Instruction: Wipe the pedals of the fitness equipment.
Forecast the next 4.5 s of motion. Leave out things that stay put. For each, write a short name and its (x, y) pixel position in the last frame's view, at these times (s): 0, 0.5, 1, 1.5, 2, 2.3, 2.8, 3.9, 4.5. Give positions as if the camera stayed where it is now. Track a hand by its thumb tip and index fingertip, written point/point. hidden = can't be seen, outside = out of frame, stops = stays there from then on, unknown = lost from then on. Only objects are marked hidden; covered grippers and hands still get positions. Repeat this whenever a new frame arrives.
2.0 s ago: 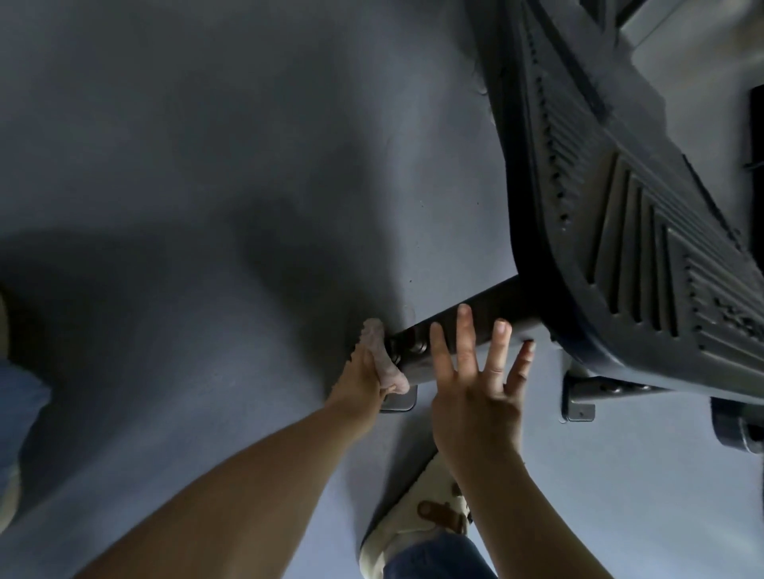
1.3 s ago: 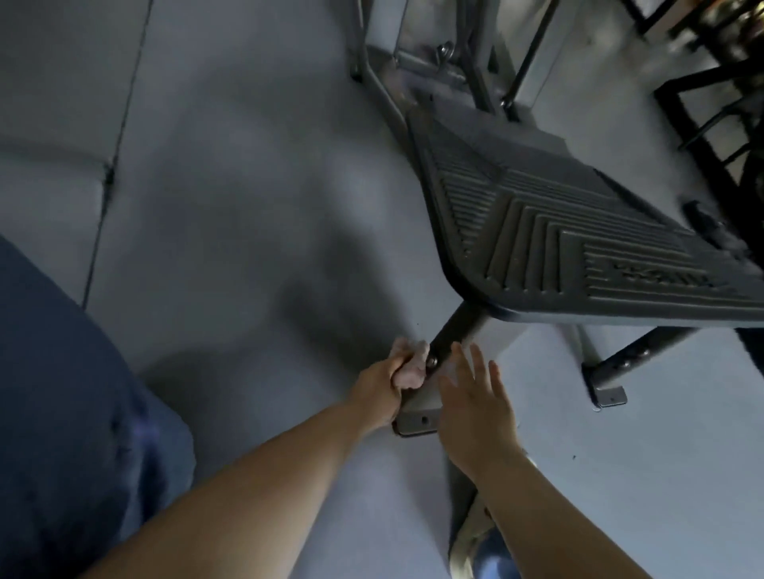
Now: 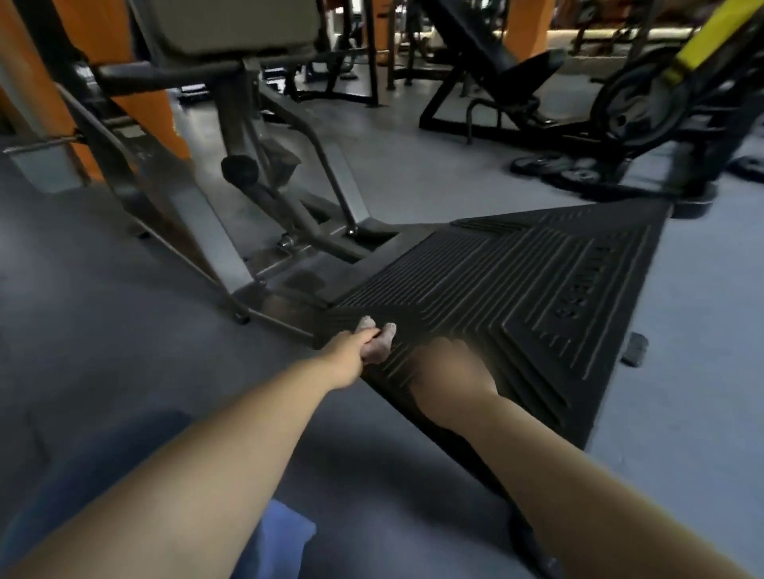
pink cleaning cloth: (378, 341) (290, 322) (300, 305) (308, 308) (310, 314) (310, 313) (309, 316) (265, 296) (290, 318)
left hand: (377, 346)/(373, 334) (285, 310)/(294, 322) (293, 311)/(304, 296) (308, 332)/(314, 299) (275, 335)/(302, 315) (260, 326)/(290, 309) (254, 311)/(282, 302) (256, 281)/(267, 286) (244, 297)/(268, 297)
right hand: (412, 373)/(413, 354) (287, 334)/(302, 320) (288, 308)/(307, 308) (315, 312)/(327, 300) (295, 311)/(319, 301) (289, 311)/(307, 299) (282, 324)/(306, 305) (243, 295)/(256, 284) (273, 348)/(271, 319)

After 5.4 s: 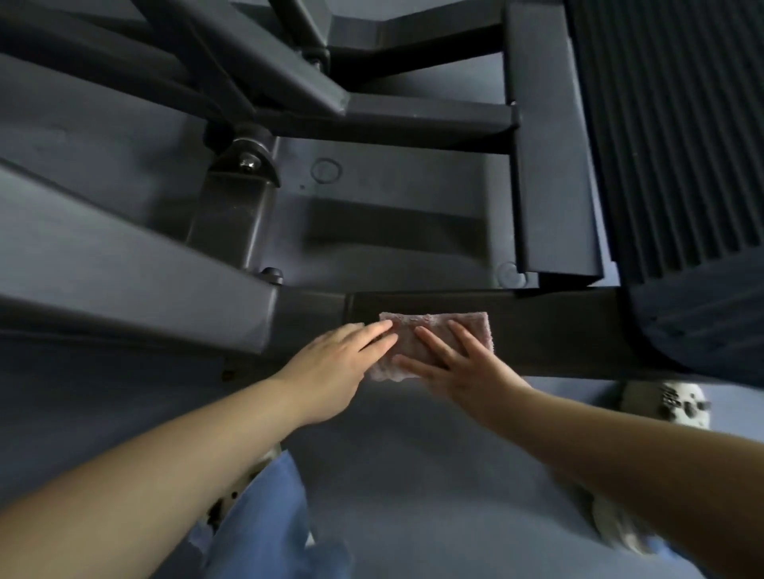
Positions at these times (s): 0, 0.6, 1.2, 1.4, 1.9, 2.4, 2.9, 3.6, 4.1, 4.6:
pink cleaning cloth: (432, 343) (466, 340) (575, 362) (581, 364) (656, 364) (599, 364) (463, 339) (508, 322) (408, 319) (349, 316)
left hand: (364, 362)/(399, 319) (367, 354)/(397, 306) (440, 379)/(503, 325) (487, 377)/(556, 341) (550, 392)/(629, 373) (448, 382)/(520, 362) (365, 366)/(397, 351) (508, 325)/(521, 272) (401, 329)/(414, 272) (350, 329)/(352, 271)
right hand: (458, 405)/(410, 373) (498, 402)/(466, 384) (541, 421)/(502, 384) (539, 404)/(576, 371) (650, 358)/(734, 386) (562, 370)/(655, 360) (460, 408)/(464, 367) (514, 361)/(516, 317) (418, 412)/(409, 343) (380, 406)/(363, 340)

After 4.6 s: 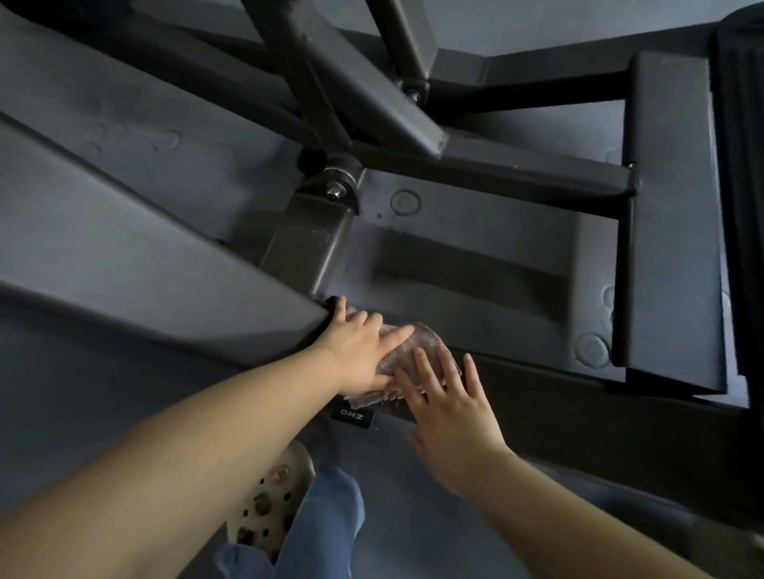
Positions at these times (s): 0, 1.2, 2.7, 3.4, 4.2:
pink cleaning cloth: (403, 362) (693, 279) (442, 172) (272, 3) hidden
left hand: (403, 377)/(415, 315) (662, 299)/(682, 249) (372, 185)/(417, 173) (228, 43)/outside unknown
right hand: (420, 467)/(413, 390) (721, 308)/(705, 309) (519, 238)/(523, 204) (488, 171)/(468, 128) outside

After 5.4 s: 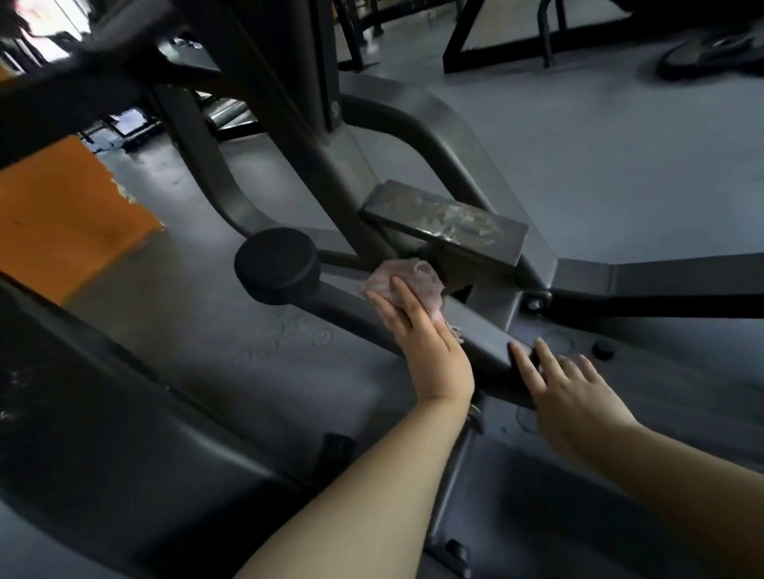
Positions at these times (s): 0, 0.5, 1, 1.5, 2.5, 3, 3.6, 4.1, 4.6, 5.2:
pink cleaning cloth: (407, 290) (444, 325) (473, 364) (491, 383) (420, 423) (411, 450) (413, 446) (419, 444) (408, 457) (410, 471)
left hand: (439, 299)/(395, 272) (498, 338)/(445, 312) (521, 354)/(457, 356) (539, 374)/(489, 379) (388, 448)/(413, 395) (382, 494)/(382, 472) (399, 512)/(413, 459) (401, 540)/(375, 505) (400, 536)/(380, 502) outside/(441, 519)
right hand: (534, 414)/(524, 331) (546, 410)/(545, 350) (619, 485)/(596, 393) (618, 450)/(588, 381) (445, 429)/(438, 415) (392, 455)/(377, 423) (387, 506)/(377, 469) (395, 480)/(386, 440) (377, 502)/(366, 494) (402, 521)/(375, 488)

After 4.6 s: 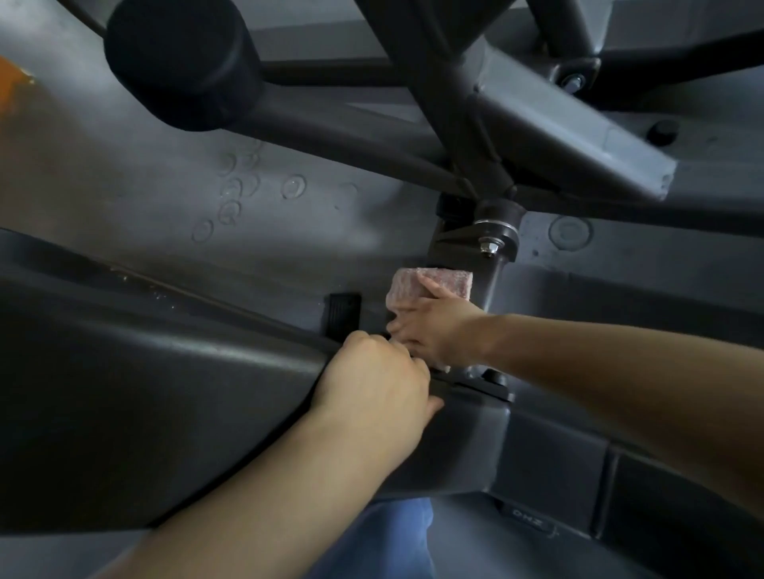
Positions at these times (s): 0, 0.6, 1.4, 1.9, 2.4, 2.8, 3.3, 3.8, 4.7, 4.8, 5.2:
pink cleaning cloth: (427, 301) (433, 314) (460, 285) (463, 317) (466, 334) (468, 277) (424, 197) (319, 112) (376, 146) (373, 146) (294, 111)
left hand: (445, 385)/(411, 354) (464, 423)/(487, 358) (467, 421)/(493, 361) (472, 419)/(494, 359) (459, 410)/(454, 359) (436, 257)/(366, 222) (399, 190)/(401, 204) (334, 105)/(336, 110) (420, 131)/(385, 167) (413, 131)/(383, 164) (326, 104)/(285, 93)
right hand: (401, 351)/(385, 345) (432, 363)/(395, 338) (449, 316)/(442, 271) (455, 366)/(440, 343) (465, 359)/(458, 359) (483, 298)/(439, 300) (460, 253)/(410, 239) (491, 174)/(433, 140) (520, 164)/(473, 154) stops

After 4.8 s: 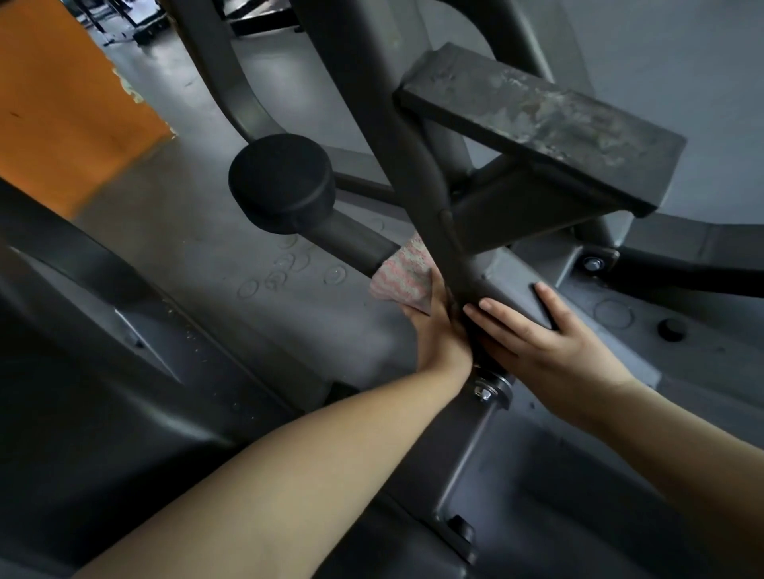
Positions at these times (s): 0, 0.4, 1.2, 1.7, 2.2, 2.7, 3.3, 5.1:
pink cleaning cloth: (405, 276) (350, 234) (402, 270) (451, 300) (515, 340) (505, 422) outside (377, 576)
left hand: (439, 277)/(410, 289) (376, 237)/(348, 219) (436, 288)/(404, 253) unknown
right hand: (516, 337)/(481, 309) (514, 338)/(486, 313) (555, 368)/(519, 335) (617, 438)/(585, 396) (637, 465)/(608, 416) (574, 490)/(551, 456) outside outside

